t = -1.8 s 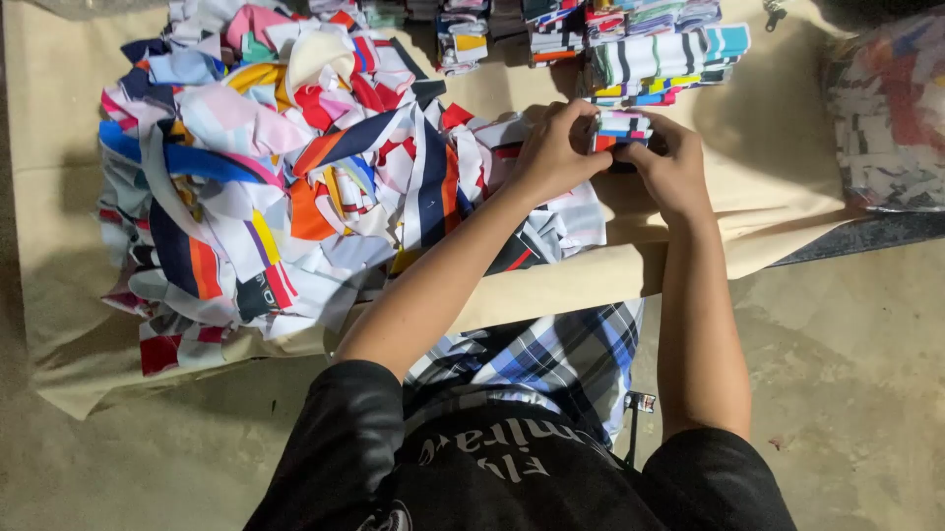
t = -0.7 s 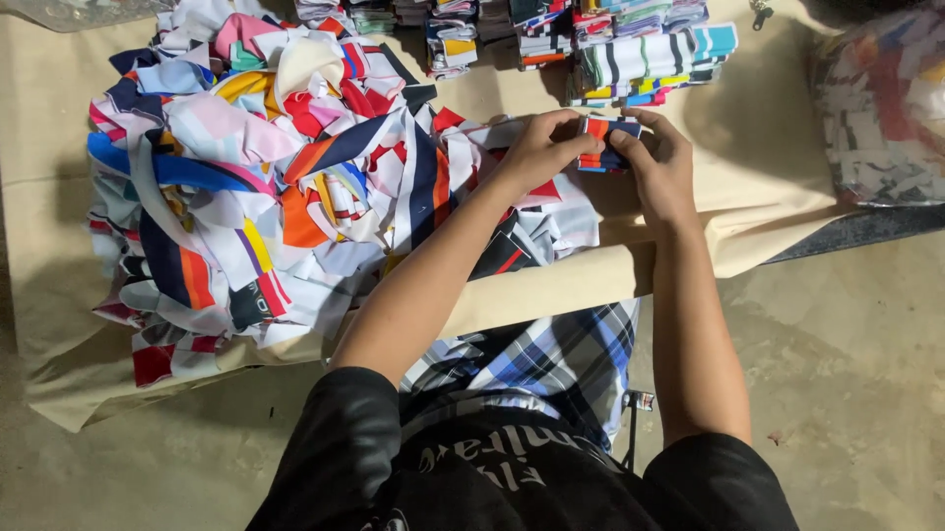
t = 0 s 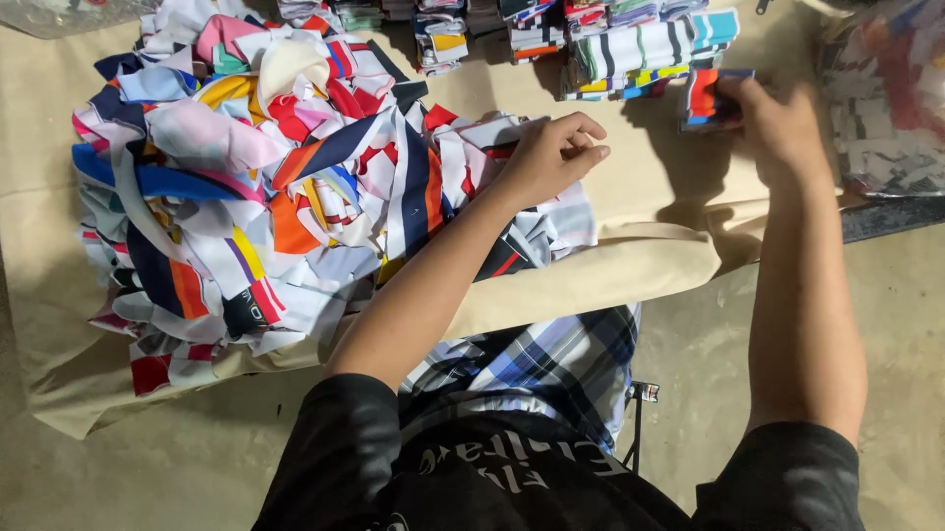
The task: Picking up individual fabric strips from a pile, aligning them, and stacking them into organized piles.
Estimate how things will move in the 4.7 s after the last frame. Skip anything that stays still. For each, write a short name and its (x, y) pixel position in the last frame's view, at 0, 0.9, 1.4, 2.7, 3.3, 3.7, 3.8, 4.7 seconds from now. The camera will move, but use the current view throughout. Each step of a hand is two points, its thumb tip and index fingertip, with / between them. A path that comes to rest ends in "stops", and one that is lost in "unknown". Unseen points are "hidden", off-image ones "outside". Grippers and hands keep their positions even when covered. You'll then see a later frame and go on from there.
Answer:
small stack of folded fabric strips with navy and orange top: (715, 97) (706, 90) (688, 90) stops
white fabric strip with red stripe: hidden hidden hidden hidden (337, 65) (368, 134) (376, 144) (518, 161)
left hand: (602, 155)/(600, 142) (597, 158)/(598, 149) (594, 158)/(596, 150) (412, 161)/(407, 155) (372, 94)/(370, 97) (461, 161)/(464, 164) (473, 177)/(478, 181) (453, 158)/(457, 157)
right hand: (732, 82)/(729, 80) (724, 76)/(744, 63) (696, 89)/(725, 59) (555, 77)/(550, 98) (532, 98)/(538, 117) (520, 114)/(518, 119) (520, 114)/(520, 117) (523, 96)/(522, 97)

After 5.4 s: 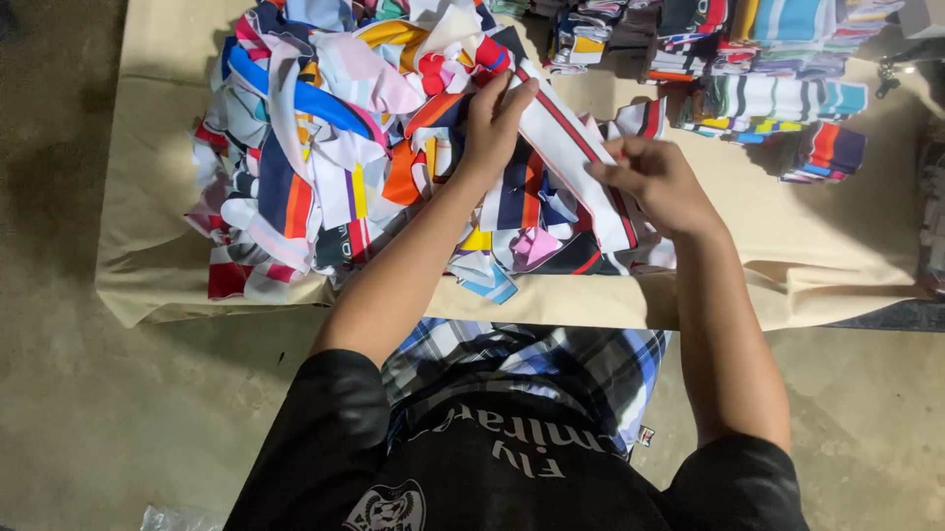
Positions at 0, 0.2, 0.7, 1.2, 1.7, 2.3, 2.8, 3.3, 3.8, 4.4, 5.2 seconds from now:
white fabric strip with red stripe: (573, 150) (584, 165) (590, 148) (647, 63) (619, 84) (583, 137) (551, 112) (582, 150) (578, 148) (580, 140) (582, 129)
left hand: (529, 85)/(535, 86) (530, 94)/(531, 118) (566, 146)/(567, 85) (545, 119)/(538, 79) (550, 146)/(567, 110) (564, 110)/(555, 132) (522, 77)/(519, 67) (567, 114)/(554, 65) (571, 119)/(583, 81) (575, 132)/(580, 119) (563, 117)/(565, 115)
right hand: (597, 170)/(593, 162) (633, 206)/(617, 198) (586, 135)/(572, 93) (662, 86)/(641, 64) (627, 134)/(612, 90) (565, 147)/(566, 81) (570, 140)/(568, 130) (579, 132)/(570, 135) (576, 136)/(577, 137) (578, 135)/(586, 138) (597, 111)/(589, 118)

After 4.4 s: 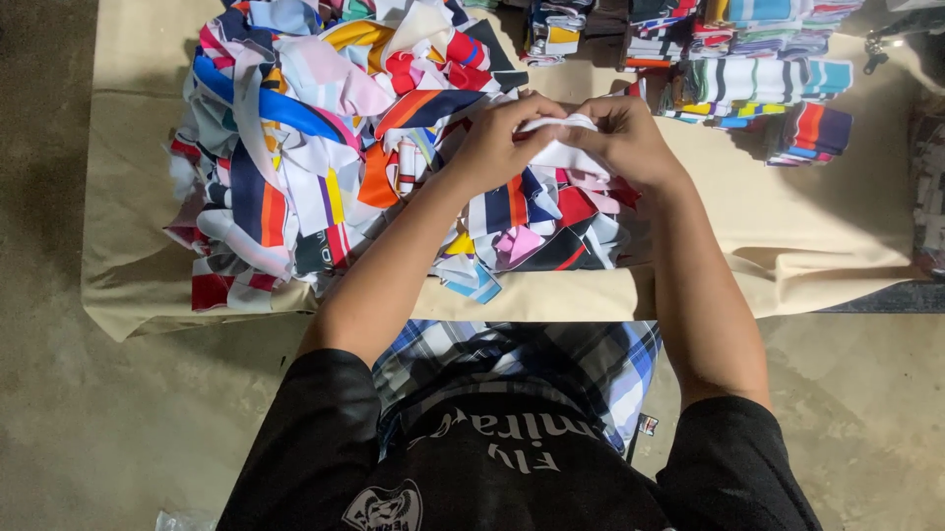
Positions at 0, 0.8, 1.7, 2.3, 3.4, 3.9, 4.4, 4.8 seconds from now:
white fabric strip with red stripe: (561, 142) (562, 131) (545, 134) (533, 138) (560, 124) (576, 116) (561, 121) (553, 124)
left hand: (555, 134)/(560, 121) (543, 120)/(545, 118) (543, 118)/(551, 107) (511, 116)/(503, 116) (542, 117)/(536, 108) (532, 132)/(535, 125) (529, 134)/(552, 121) (549, 132)/(558, 120)
right hand: (560, 137)/(568, 139) (577, 113)/(569, 119) (553, 133)/(558, 122) (562, 129)/(564, 130) (565, 125)/(573, 103) (617, 100)/(622, 90) (583, 103)/(582, 98) (566, 114)/(563, 97)

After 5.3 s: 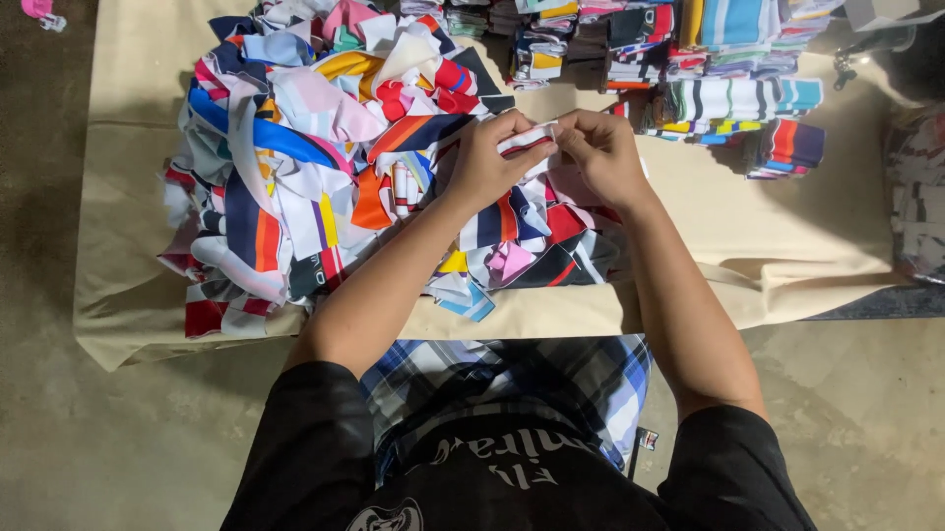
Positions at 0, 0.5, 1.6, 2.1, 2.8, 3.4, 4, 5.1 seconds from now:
white fabric strip with red stripe: (532, 142) (569, 118) (558, 168) (571, 156) (582, 123) (603, 133) (614, 145) (610, 134)
left hand: (555, 147)/(531, 149) (544, 139)/(541, 126) (423, 194)/(424, 159) (439, 175)/(431, 155) (432, 113)/(433, 90) (447, 117)/(449, 92) (456, 129)/(456, 116) (449, 108)/(438, 84)
right hand: (553, 123)/(545, 137) (618, 102)/(613, 100) (730, 137)/(726, 133) (738, 135)/(739, 122) (746, 136)/(743, 139) (782, 136)/(767, 139) (789, 143)/(781, 149) (787, 138)/(778, 144)

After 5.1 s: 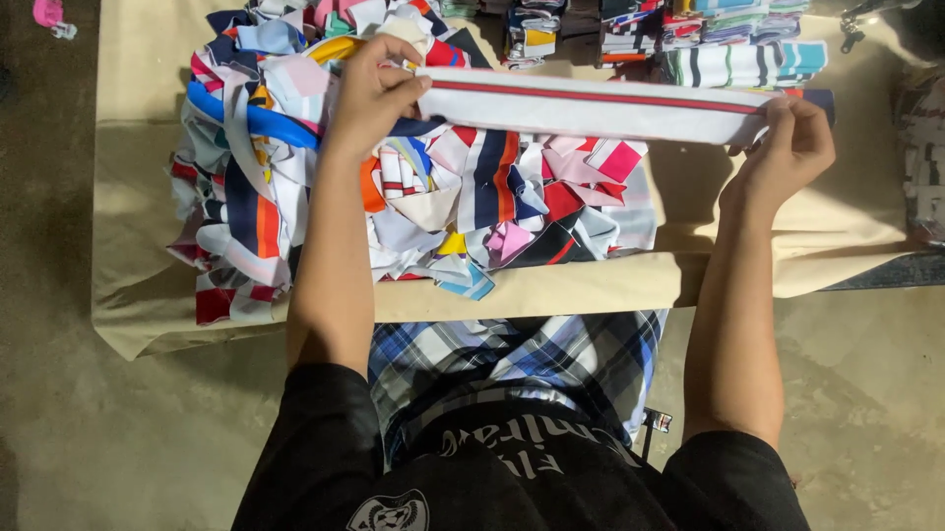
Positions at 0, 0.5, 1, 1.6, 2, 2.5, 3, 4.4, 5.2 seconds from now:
white fabric strip with red stripe: (594, 106) (588, 104) (582, 111) (580, 111) (547, 122) (516, 116) (555, 133) (531, 117) (515, 120)
left hand: (428, 87)/(415, 62) (429, 79)/(433, 72) (422, 96)/(432, 88) (424, 107)/(423, 91) (427, 100)/(428, 85) (417, 87)/(414, 70) (418, 86)/(418, 72) (520, 107)/(535, 94) (494, 124)/(489, 117)
right hand: (779, 103)/(770, 109) (761, 104)/(755, 105) (759, 93)/(756, 106) (747, 100)/(752, 95) (672, 79)/(672, 81) (603, 59)/(600, 51) (704, 91)/(706, 91) (558, 132)/(539, 97) (560, 121)/(549, 103)

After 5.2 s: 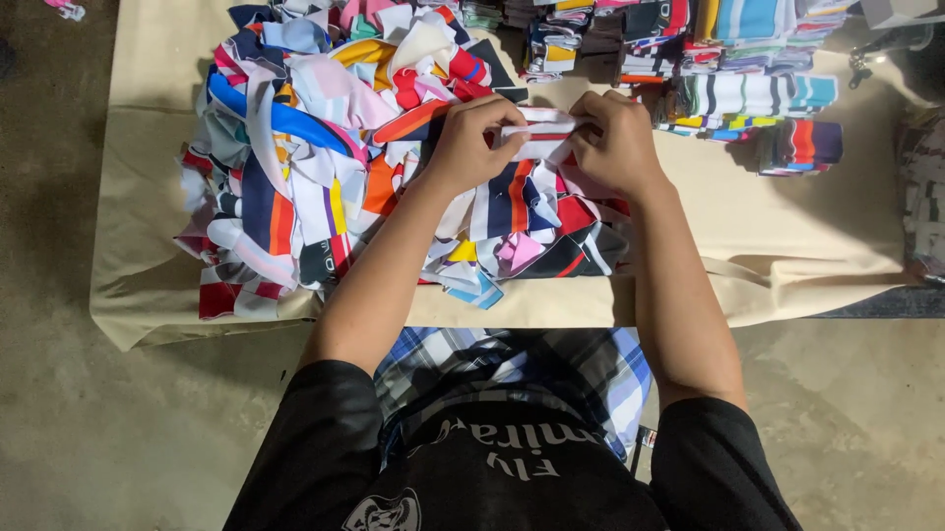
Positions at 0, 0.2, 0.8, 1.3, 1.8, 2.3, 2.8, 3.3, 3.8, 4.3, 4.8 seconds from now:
white fabric strip with red stripe: (543, 134) (558, 139) (560, 133) (562, 127) (567, 137) (570, 128) (582, 111) (538, 139) (541, 138) (531, 140) (532, 140)
left hand: (523, 136)/(519, 130) (518, 138)/(510, 138) (517, 138)/(532, 106) (512, 117)/(514, 111) (522, 152)/(516, 126) (511, 140)/(518, 100) (517, 123)/(516, 118) (531, 143)/(525, 130) (527, 137)/(519, 134) (528, 142)/(526, 135) (524, 115)/(525, 125)
right hand: (586, 138)/(577, 119) (606, 136)/(591, 116) (629, 123)/(611, 105) (634, 126)/(619, 103) (639, 123)/(619, 110) (650, 115)/(633, 96) (635, 93)/(658, 67) (554, 142)/(564, 107) (567, 141)/(562, 103) (541, 154)/(538, 127) (543, 141)/(550, 128)

